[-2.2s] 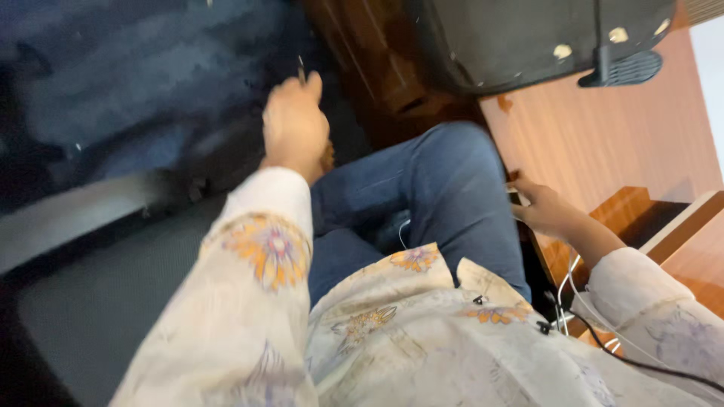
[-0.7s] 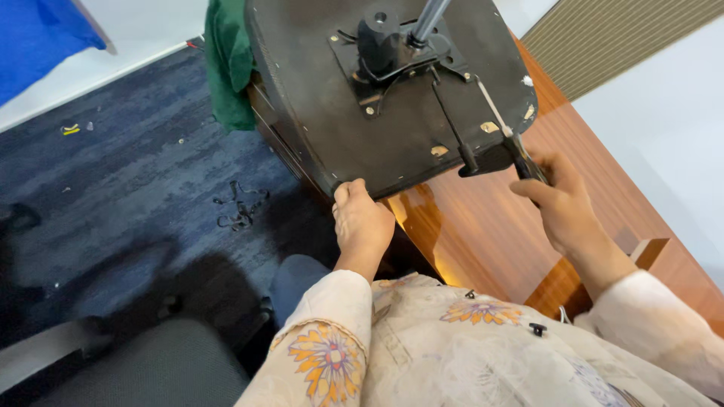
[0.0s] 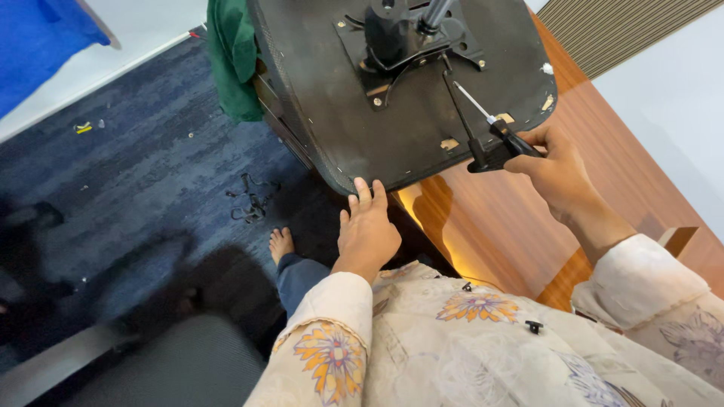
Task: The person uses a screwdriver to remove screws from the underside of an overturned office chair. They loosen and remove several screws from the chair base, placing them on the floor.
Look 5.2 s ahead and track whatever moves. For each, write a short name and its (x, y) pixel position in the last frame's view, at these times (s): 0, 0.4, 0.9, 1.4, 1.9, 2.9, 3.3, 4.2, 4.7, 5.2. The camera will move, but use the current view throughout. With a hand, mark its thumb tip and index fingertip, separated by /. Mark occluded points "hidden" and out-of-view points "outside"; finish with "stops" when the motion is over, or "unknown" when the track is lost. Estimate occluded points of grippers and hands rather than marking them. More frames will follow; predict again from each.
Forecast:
black-handled screwdriver: (503, 132) (492, 145) (488, 157) (486, 168) (483, 175) (484, 163) (470, 164) (408, 193) (435, 200) (502, 193)
black office chair with worn seat underside: (409, 54) (409, 54) (409, 54) (405, 69) (403, 70) (412, 76) (411, 68) (399, 91) (400, 101) (400, 101)
left hand: (381, 229)/(374, 182) (366, 232)/(363, 183) (351, 214)/(364, 189) (335, 182)/(328, 168) (348, 211)/(348, 182) (364, 205)/(341, 201) (356, 199)/(354, 199) (339, 145)/(299, 132) (392, 165)/(385, 142) (402, 202)/(399, 190)
right hand: (510, 164)/(520, 143) (499, 178)/(509, 157) (492, 189)/(504, 170) (483, 200)/(505, 178) (475, 210)/(496, 203) (494, 181)/(506, 165) (481, 184)/(496, 165) (417, 213)/(428, 196) (439, 215)/(448, 194) (516, 196)/(534, 184)

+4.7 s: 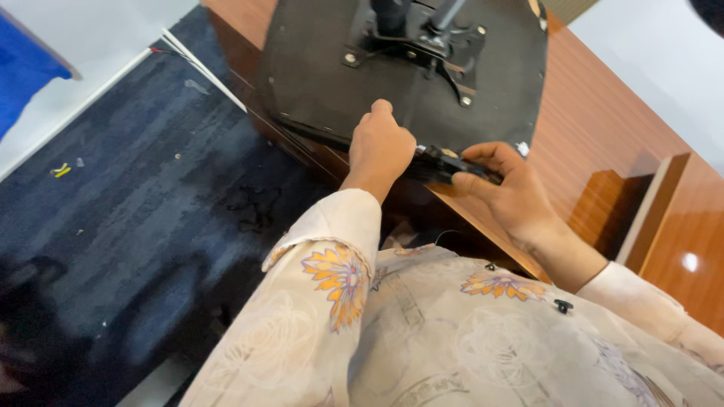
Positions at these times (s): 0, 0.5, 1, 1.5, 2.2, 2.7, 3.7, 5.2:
black-handled screwdriver: (450, 162) (518, 144) (502, 145) (493, 157) (473, 130) (467, 130) (471, 136) (476, 138)
left hand: (398, 134)/(386, 112) (413, 171)/(407, 160) (440, 167)/(433, 148) (424, 206)/(427, 159) (423, 201)/(423, 173) (422, 204)/(422, 169) (443, 148)/(430, 136) (467, 146)/(461, 128)
right hand: (457, 177)/(462, 154) (533, 145)/(549, 130) (510, 152)/(527, 129) (502, 170)/(521, 141) (485, 135)/(478, 106) (461, 140)/(472, 115) (474, 138)/(467, 123) (476, 134)/(478, 116)

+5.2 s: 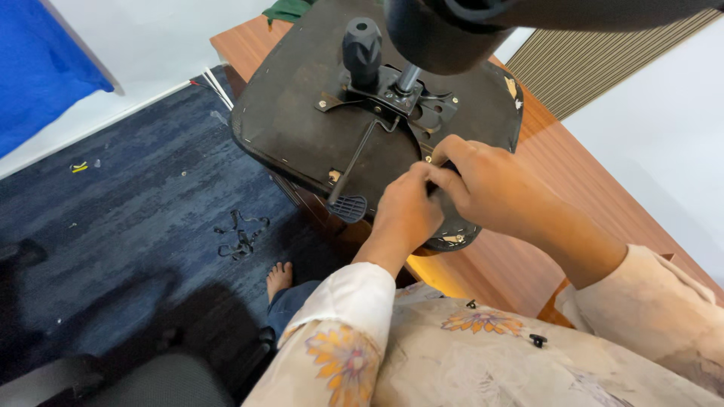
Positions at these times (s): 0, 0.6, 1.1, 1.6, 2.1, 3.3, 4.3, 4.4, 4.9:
black-handled screwdriver: (436, 181) (435, 162) (441, 165) (448, 169) (439, 173) (450, 166) (438, 165) (437, 167) (441, 170)
left hand: (438, 192)/(435, 176) (434, 189)/(423, 164) (441, 191)/(420, 176) (436, 194)/(430, 172) (438, 196)/(431, 174) (439, 189)/(430, 176) (430, 195)/(420, 183) (433, 194)/(422, 185) (418, 212)/(420, 189)
right hand: (434, 177)/(440, 162) (438, 171)/(434, 140) (449, 167)/(445, 140) (459, 164)/(456, 141) (451, 168)/(454, 150) (473, 168)/(473, 145) (452, 172)/(455, 147) (447, 171)/(454, 144) (452, 169)/(462, 145)

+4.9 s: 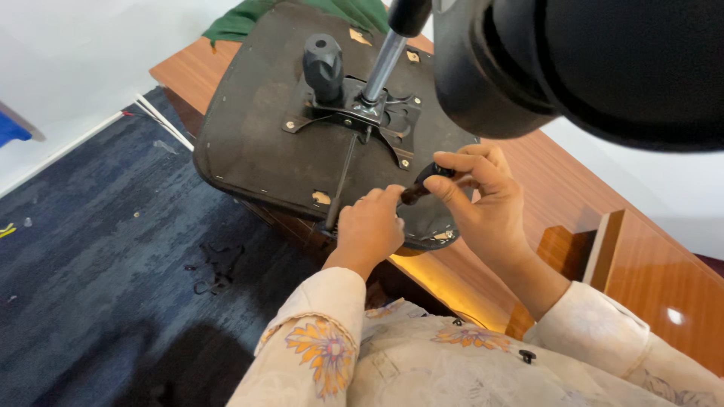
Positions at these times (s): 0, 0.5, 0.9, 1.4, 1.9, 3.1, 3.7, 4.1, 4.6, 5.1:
black-handled screwdriver: (421, 185) (416, 182) (424, 176) (419, 185) (423, 188) (417, 195) (405, 187) (414, 191) (420, 184) (423, 188)
left hand: (398, 222)/(397, 198) (411, 204)/(402, 193) (420, 203)/(411, 176) (430, 206)/(404, 186) (431, 212)/(406, 194) (415, 211)/(400, 197) (392, 208)/(391, 196) (388, 215)/(392, 198) (385, 217)/(392, 197) (381, 215)/(390, 201)
right hand: (432, 183)/(438, 159) (432, 182)/(428, 160) (441, 178)/(435, 154) (436, 183)/(433, 167) (432, 191)/(435, 172) (417, 204)/(425, 182) (415, 190)/(412, 162) (423, 190)/(425, 166) (437, 182)/(438, 155) (446, 189)/(436, 168)

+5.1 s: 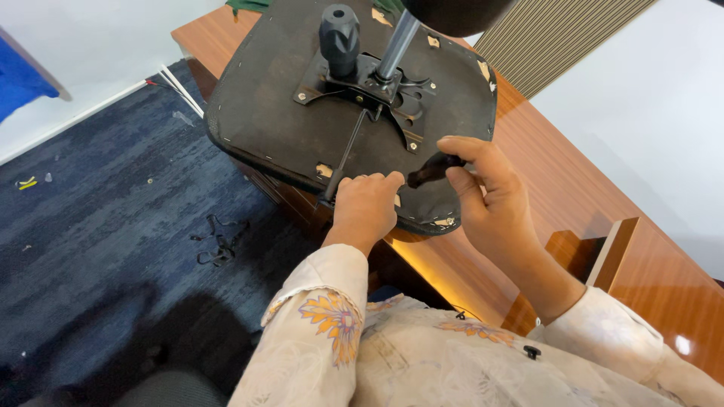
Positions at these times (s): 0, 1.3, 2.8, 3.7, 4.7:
left hand: (386, 200)/(397, 186) (426, 185)/(419, 162) (433, 189)/(421, 170) (430, 190)/(425, 169) (433, 192)/(420, 173)

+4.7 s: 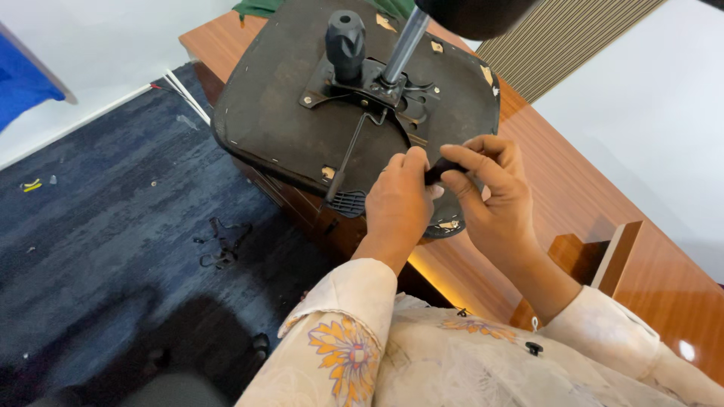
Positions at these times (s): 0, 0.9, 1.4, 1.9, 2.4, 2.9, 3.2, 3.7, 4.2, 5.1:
left hand: (434, 191)/(421, 173) (430, 189)/(422, 168) (431, 188)/(430, 166) (433, 189)/(428, 169) (437, 187)/(431, 167) (440, 185)/(426, 168) (440, 189)/(428, 166) (434, 192)/(427, 157) (434, 189)/(422, 166) (428, 185)/(423, 165)
right hand: (445, 177)/(446, 152) (458, 173)/(457, 142) (469, 168)/(467, 138) (467, 164)/(467, 140) (465, 168)/(464, 144) (464, 166)/(459, 141) (456, 163)/(455, 151) (445, 163)/(447, 149) (446, 165)/(448, 151) (455, 165)/(447, 144)

